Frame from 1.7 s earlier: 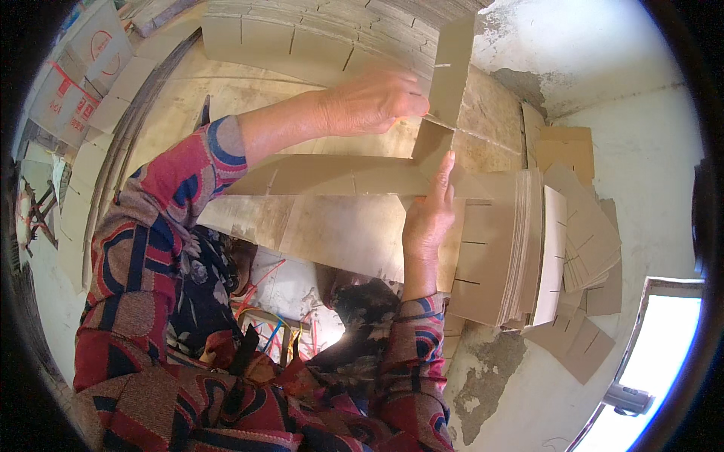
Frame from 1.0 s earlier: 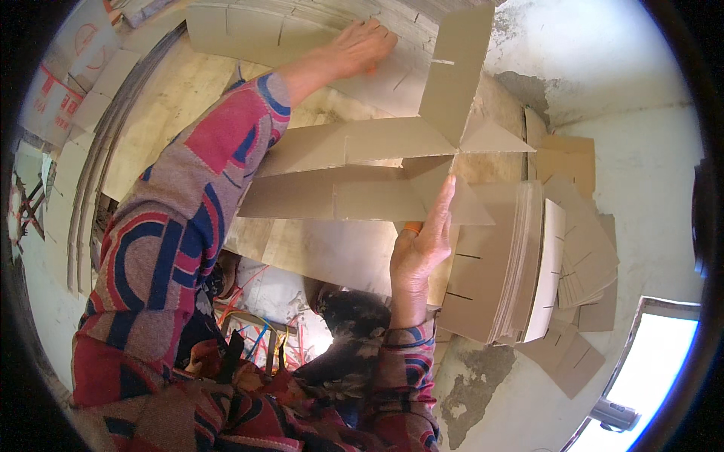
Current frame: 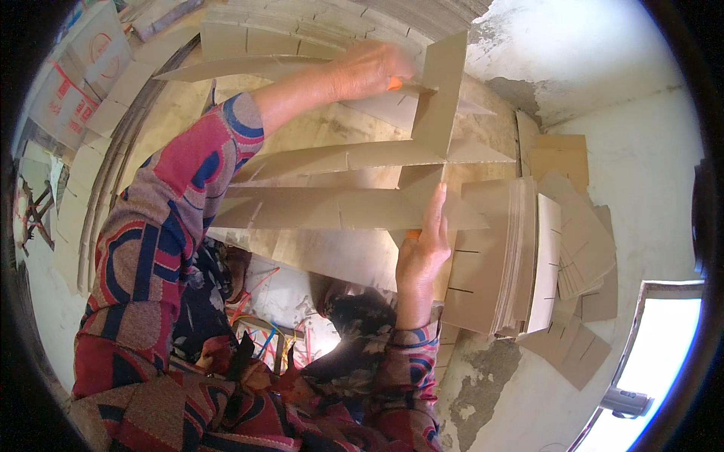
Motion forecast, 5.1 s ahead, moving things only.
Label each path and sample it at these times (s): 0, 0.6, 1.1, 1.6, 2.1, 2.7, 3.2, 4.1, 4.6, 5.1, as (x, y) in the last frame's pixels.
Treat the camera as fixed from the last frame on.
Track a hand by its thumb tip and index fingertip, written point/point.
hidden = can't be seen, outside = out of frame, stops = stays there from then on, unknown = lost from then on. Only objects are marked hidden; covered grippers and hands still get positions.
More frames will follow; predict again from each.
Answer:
short slotted cardboard strip: (431, 145) (426, 163) (408, 209) (411, 222) stops
long slotted cardboard strip: (337, 209) (326, 242) (318, 254) (314, 246) (312, 247) (310, 257) (313, 257) (312, 251) (315, 254) (318, 262)
long slotted cardboard strip: (348, 157) (335, 190) (320, 204) (311, 197) stops
long slotted cardboard strip: (322, 77) (314, 93) (312, 135) (296, 121) stops
bundle of short cardboard strips: (579, 235) (579, 235) (579, 235) (579, 235) (579, 235) (579, 235) (573, 239) (488, 249) stops
left hand: (392, 77)/(388, 73) (394, 97)/(383, 93) (365, 158)/(362, 137) (278, 186)/(272, 179) (285, 242)/(290, 216) (277, 275)/(285, 238) (281, 258)/(288, 235) (290, 253)/(284, 243) (290, 257)/(288, 244) (286, 268)/(293, 241)
right hand: (421, 238)/(441, 185) (415, 269)/(435, 216) (424, 263)/(431, 222) (482, 277)/(502, 271) (482, 275)/(496, 271) (588, 262)/(608, 278) (594, 251)/(601, 257) (477, 296)/(509, 301) (471, 289)/(484, 286) (573, 266)/(584, 258)

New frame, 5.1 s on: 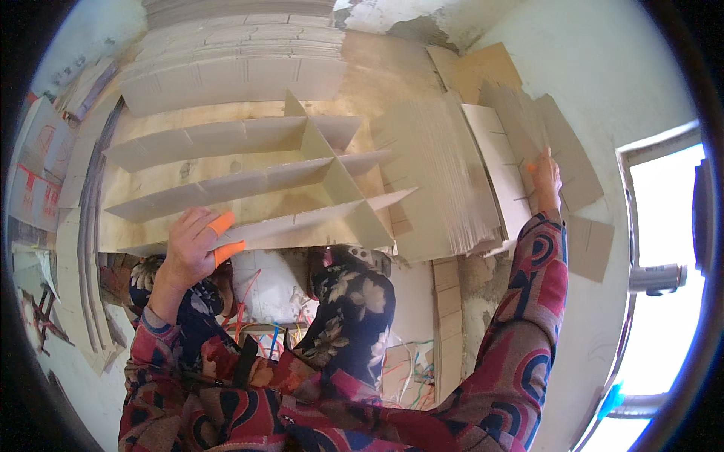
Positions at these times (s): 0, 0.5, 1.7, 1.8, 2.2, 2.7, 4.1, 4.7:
long slotted cardboard strip: (260, 234) (250, 233) (215, 220) (216, 221) (213, 219) (214, 226) stops
long slotted cardboard strip: (230, 138) (230, 138) (230, 138) (230, 138) (230, 138) (230, 138) (193, 142) (204, 145)
short slotted cardboard strip: (523, 136) (545, 82) (132, 247) (144, 239) (133, 247) (136, 236) (164, 210) (128, 195)
left hand: (235, 247)/(228, 219) (223, 243)/(213, 212) (226, 220)/(219, 217) (227, 219)/(220, 216) (228, 219)/(219, 217) (232, 220)/(224, 222) (224, 135)/(226, 127) (257, 141)/(261, 124)
right hand: (535, 161)/(543, 150) (558, 146)/(563, 157) (348, 217)/(351, 165) (343, 219)/(342, 169) (316, 212)/(315, 169) (301, 186)/(296, 158) (283, 178)/(273, 160) (435, 190)/(452, 181)

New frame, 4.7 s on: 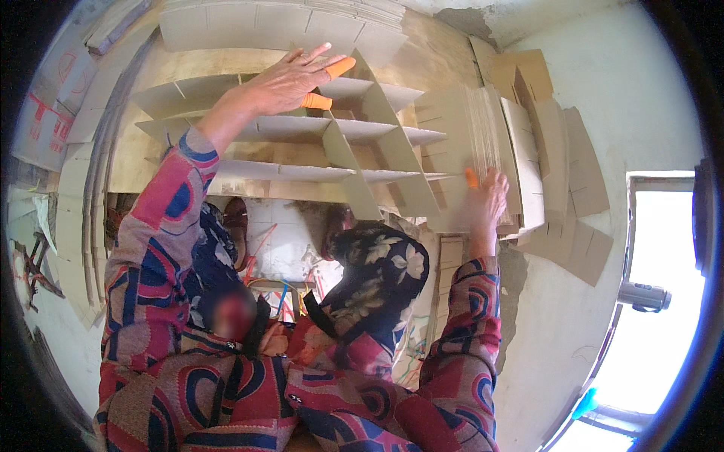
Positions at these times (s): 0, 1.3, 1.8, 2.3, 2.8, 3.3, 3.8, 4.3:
long slotted cardboard strip: (296, 173) (262, 163) (261, 163) (262, 159) (296, 170) (294, 168) (240, 164) (224, 169)
short slotted cardboard strip: hidden (271, 110) (263, 120) (269, 123) (267, 134) stops
short slotted cardboard strip: hidden hidden hidden hidden hidden (494, 143) (234, 95) (199, 110)
left hand: (314, 92)/(322, 76) (250, 164)/(243, 161) (252, 163)/(250, 157) (252, 161)/(252, 156) (247, 172)/(241, 140) (228, 169)/(222, 140) (205, 165)/(203, 156) (206, 160)/(204, 156)
right hand: (471, 174)/(487, 169) (321, 137)/(327, 74) (303, 142)/(293, 90) (285, 127)/(279, 112) (480, 166)/(495, 159) (501, 172)/(515, 175) (277, 125)/(288, 62) (229, 124)/(219, 74)

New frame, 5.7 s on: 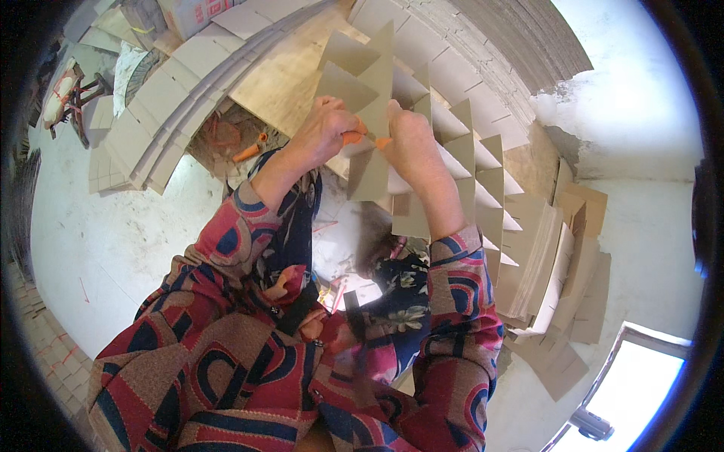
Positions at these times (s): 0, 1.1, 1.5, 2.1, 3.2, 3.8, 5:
whitish slotted cardboard strip: hidden hidden hidden (505, 245) (511, 245) (493, 177) (453, 135)
left hand: (360, 139)/(362, 134) (381, 111)/(390, 111) (206, 57)/(214, 31) (249, 73)/(247, 62) (388, 151)/(392, 138) (466, 188)/(468, 177) (427, 145)/(429, 138)
right hand: (377, 141)/(389, 119) (431, 175)/(440, 168) (502, 251)/(516, 242) (504, 274)/(520, 279) (516, 269)/(526, 275) (486, 230)/(482, 220) (524, 268)/(527, 274)

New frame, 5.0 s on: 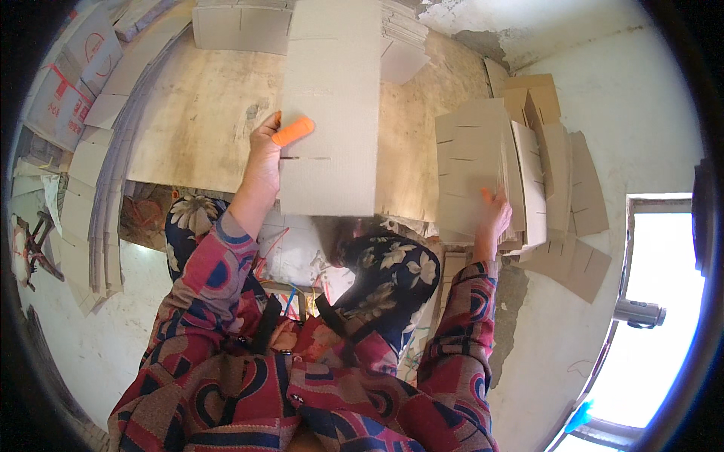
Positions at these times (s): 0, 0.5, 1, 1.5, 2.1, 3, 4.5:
short slotted cardboard strip: (471, 167) (433, 63) (449, 80) (460, 61) (444, 59) (429, 66) (421, 63)
long slotted cardboard strip: hidden (294, 32) (311, 40) (310, 57) (320, 86) (337, 115) (347, 116)
long slotted cardboard strip: hidden hidden hidden hidden hidden (309, 29) (313, 44)
left hand: (301, 123)/(302, 114) (314, 70)/(314, 66) (355, 43)/(359, 27) (361, 68)/(363, 64) (379, 112)/(382, 106) (361, 81)/(361, 56) (356, 45)/(361, 41)
right hand: (488, 188)/(496, 193) (416, 118)/(458, 101) (437, 115)/(469, 104) (434, 112)/(472, 94) (425, 116)/(454, 88) (410, 129)/(440, 94) (413, 125)/(439, 87)

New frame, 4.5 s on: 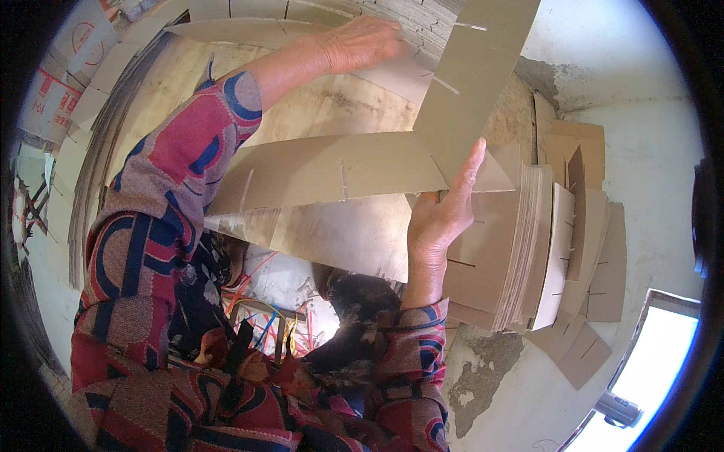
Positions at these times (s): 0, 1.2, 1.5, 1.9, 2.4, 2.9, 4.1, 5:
short slotted cardboard strip: (466, 99) (449, 109) (451, 111) (448, 114) (447, 119) (463, 158) (418, 220) hidden
long slotted cardboard strip: (345, 167) (341, 172) (342, 174) (341, 179) (342, 184) (340, 225) (285, 236) (284, 223)
long slotted cardboard strip: (328, 47) (348, 115) (351, 116) (350, 120) (353, 123) (358, 161) (270, 150) (270, 150)
long slotted cardboard strip: hidden (322, 36) (324, 37) (331, 39) (339, 34) (358, 53) (274, 107) (274, 107)
short slotted cardboard strip: hidden hidden hidden hidden hidden hidden (577, 203) (418, 175)
left hand: (384, 55)/(392, 50) (386, 38)/(386, 21) (379, 33)/(381, 24) (395, 29)/(399, 23) (417, 36)/(407, 31) (426, 77)/(421, 65) (301, 216)/(285, 210) (303, 210)/(296, 205)
right hand: (437, 182)/(484, 141) (425, 190)/(458, 147) (424, 188)/(459, 150) (428, 202)/(463, 150) (429, 204)/(459, 154) (451, 266)/(477, 204) (548, 275)/(561, 270) (446, 257)/(488, 213)

